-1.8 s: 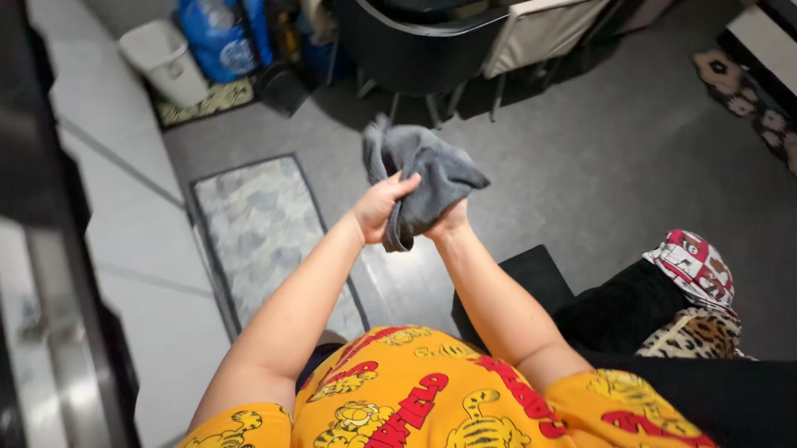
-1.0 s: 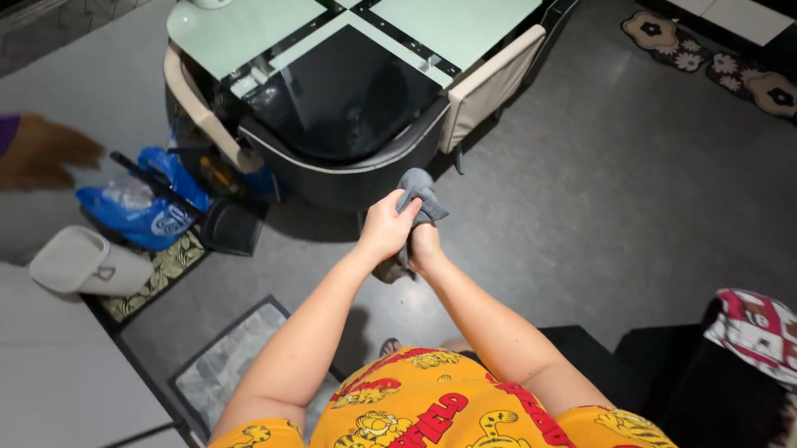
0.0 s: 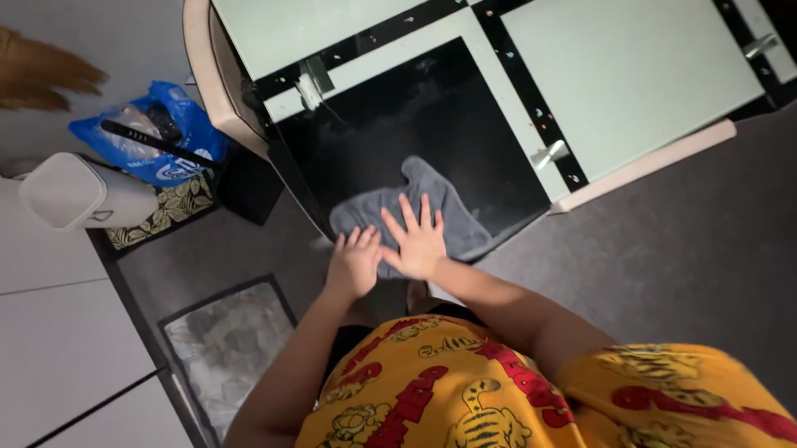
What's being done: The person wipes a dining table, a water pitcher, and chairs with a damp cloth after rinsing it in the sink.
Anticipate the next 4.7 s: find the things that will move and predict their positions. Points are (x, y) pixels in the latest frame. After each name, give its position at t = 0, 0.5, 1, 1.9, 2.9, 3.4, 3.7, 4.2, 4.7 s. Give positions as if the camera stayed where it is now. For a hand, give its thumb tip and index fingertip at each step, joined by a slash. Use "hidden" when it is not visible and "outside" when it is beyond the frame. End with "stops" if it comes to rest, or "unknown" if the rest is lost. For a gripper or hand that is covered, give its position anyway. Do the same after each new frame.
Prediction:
gray cloth: (411, 218) (316, 113) (422, 92) (395, 140) (312, 74) (397, 7) (540, 127) (409, 202) (561, 144)
left hand: (378, 253)/(378, 232) (287, 147)/(277, 123) (345, 126)/(350, 88) (336, 108)/(341, 67) (298, 60)/(297, 20) (289, 88)/(287, 58) (325, 116)/(326, 84) (432, 152)/(437, 121) (487, 153)/(480, 115)
right hand: (380, 253)/(383, 213) (270, 129)/(262, 90) (398, 102)/(416, 75) (358, 154)/(372, 125) (265, 113)/(277, 76) (366, 0)/outside (524, 100)/(557, 106) (366, 216)/(381, 185) (528, 152)/(547, 124)

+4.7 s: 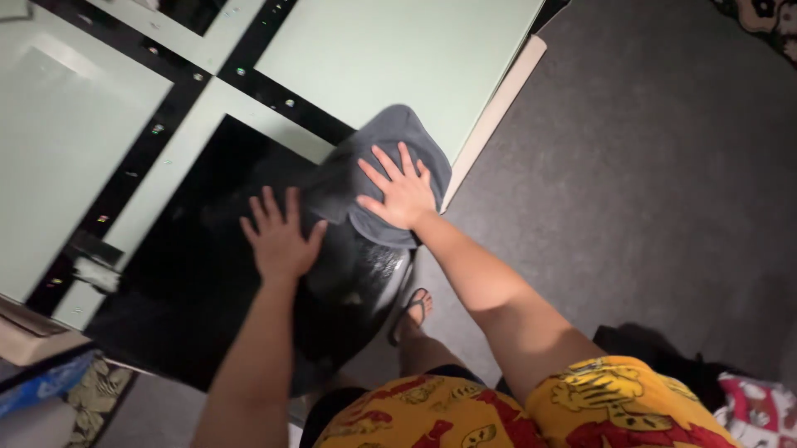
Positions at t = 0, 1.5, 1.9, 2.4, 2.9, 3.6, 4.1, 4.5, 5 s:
gray cloth: (386, 174) outside outside outside outside outside outside outside outside
left hand: (322, 225)/(290, 192) (473, 35)/(440, 3) (477, 25)/outside (457, 39)/(429, 68) (460, 42)/(430, 65) (464, 33)/(432, 52) outside stops
right hand: (360, 202)/(362, 161) outside outside outside outside outside outside outside outside

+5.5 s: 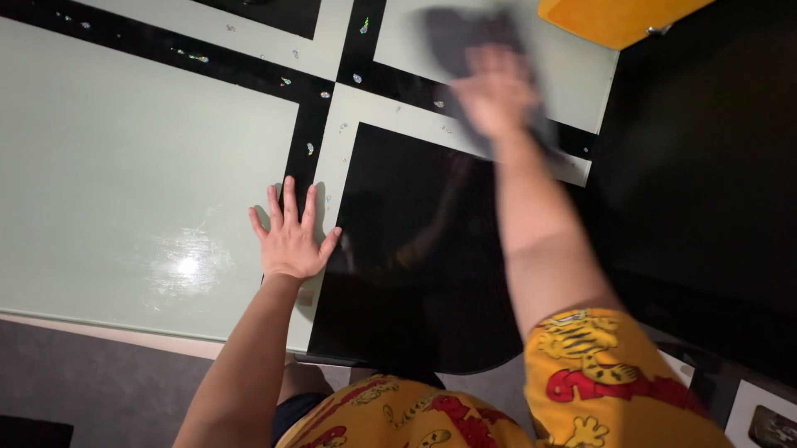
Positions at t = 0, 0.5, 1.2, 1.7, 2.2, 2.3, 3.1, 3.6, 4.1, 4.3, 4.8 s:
gray cloth: (486, 75) (512, 213) (343, 239) (389, 299) outside outside (400, 218) outside outside (240, 122) (188, 245)
left hand: (337, 230)/(311, 186) (337, 231)/(310, 185) (187, 301)/(133, 284) (182, 318)/(139, 290) (36, 434)/(11, 414) (14, 439)/outside outside outside outside outside outside
right hand: (454, 89)/(474, 54) (464, 191)/(509, 178) (323, 282)/(315, 232) (349, 305)/(382, 281) outside outside (349, 180)/(401, 166) outside outside (204, 123)/(240, 88) (144, 220)/(184, 195)

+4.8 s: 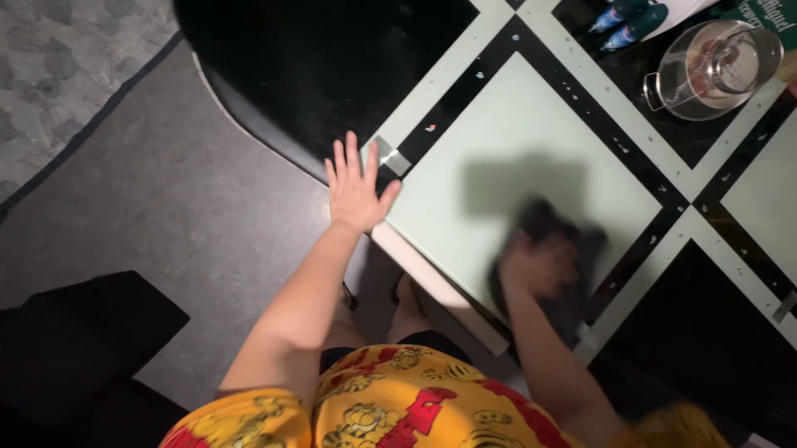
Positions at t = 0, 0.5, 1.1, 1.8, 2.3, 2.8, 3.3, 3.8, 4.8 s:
gray cloth: (548, 268) (319, 99) (534, 298) (671, 428) (714, 445) (717, 435) (771, 334) (796, 268) (691, 405)
left hand: (399, 184)/(371, 141) (290, 249)/(253, 216) (401, 241)/(391, 194) (595, 361)/(600, 321) (614, 370)/(622, 332) (648, 365)/(663, 328) (653, 361)/(667, 326) (651, 361)/(662, 323) (567, 341)/(565, 301)
right hand: (520, 233)/(563, 233) (268, 114)/(295, 62) (493, 326)/(512, 287) outside/(656, 418) outside/(698, 434) (700, 427)/(735, 420) outside (796, 220)/outside (669, 370)/(708, 376)

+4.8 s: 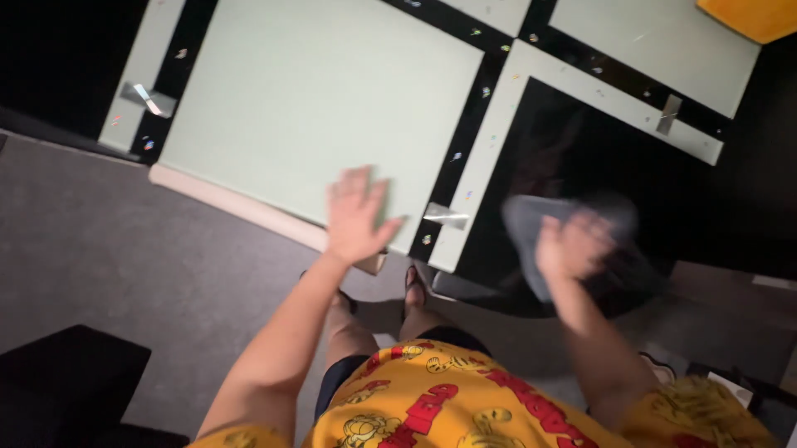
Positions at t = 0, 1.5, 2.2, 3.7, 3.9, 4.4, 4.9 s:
gray cloth: (579, 246) (277, 164) outside outside outside outside outside
left hand: (399, 221)/(383, 180) (109, 244)/(46, 213) outside outside outside outside outside
right hand: (548, 219)/(590, 211) (220, 182)/(249, 133) outside outside outside outside outside

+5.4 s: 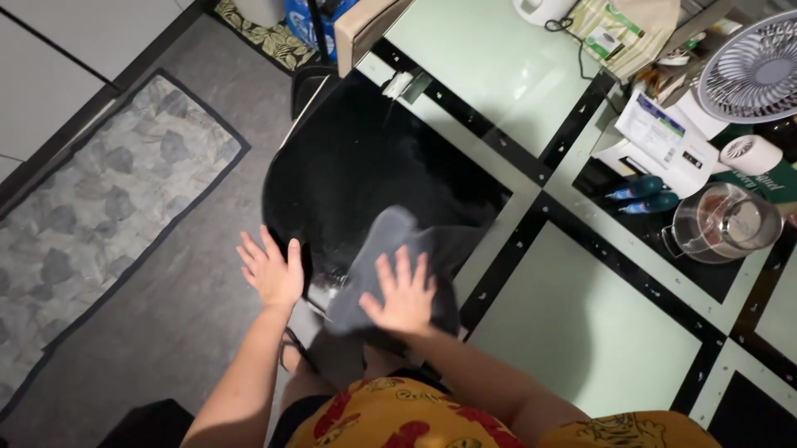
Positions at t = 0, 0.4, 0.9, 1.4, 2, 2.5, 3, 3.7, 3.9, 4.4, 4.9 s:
gray cloth: (398, 274) (324, 238) (328, 157) (383, 110) (377, 137) (361, 94) outside outside outside outside outside
white water pitcher: (543, 11) (543, 11) (543, 11) (543, 11) (543, 11) outside outside outside outside outside outside
left hand: (295, 242)/(261, 226) (264, 244)/(251, 227) (123, 211)/(134, 210) (201, 112)/(212, 101) outside outside outside outside outside outside outside
right hand: (364, 298)/(383, 258) (279, 254)/(290, 211) (286, 144)/(322, 121) (353, 83)/(391, 77) (353, 183)/(360, 194) (364, 116)/(388, 104) outside outside outside outside outside

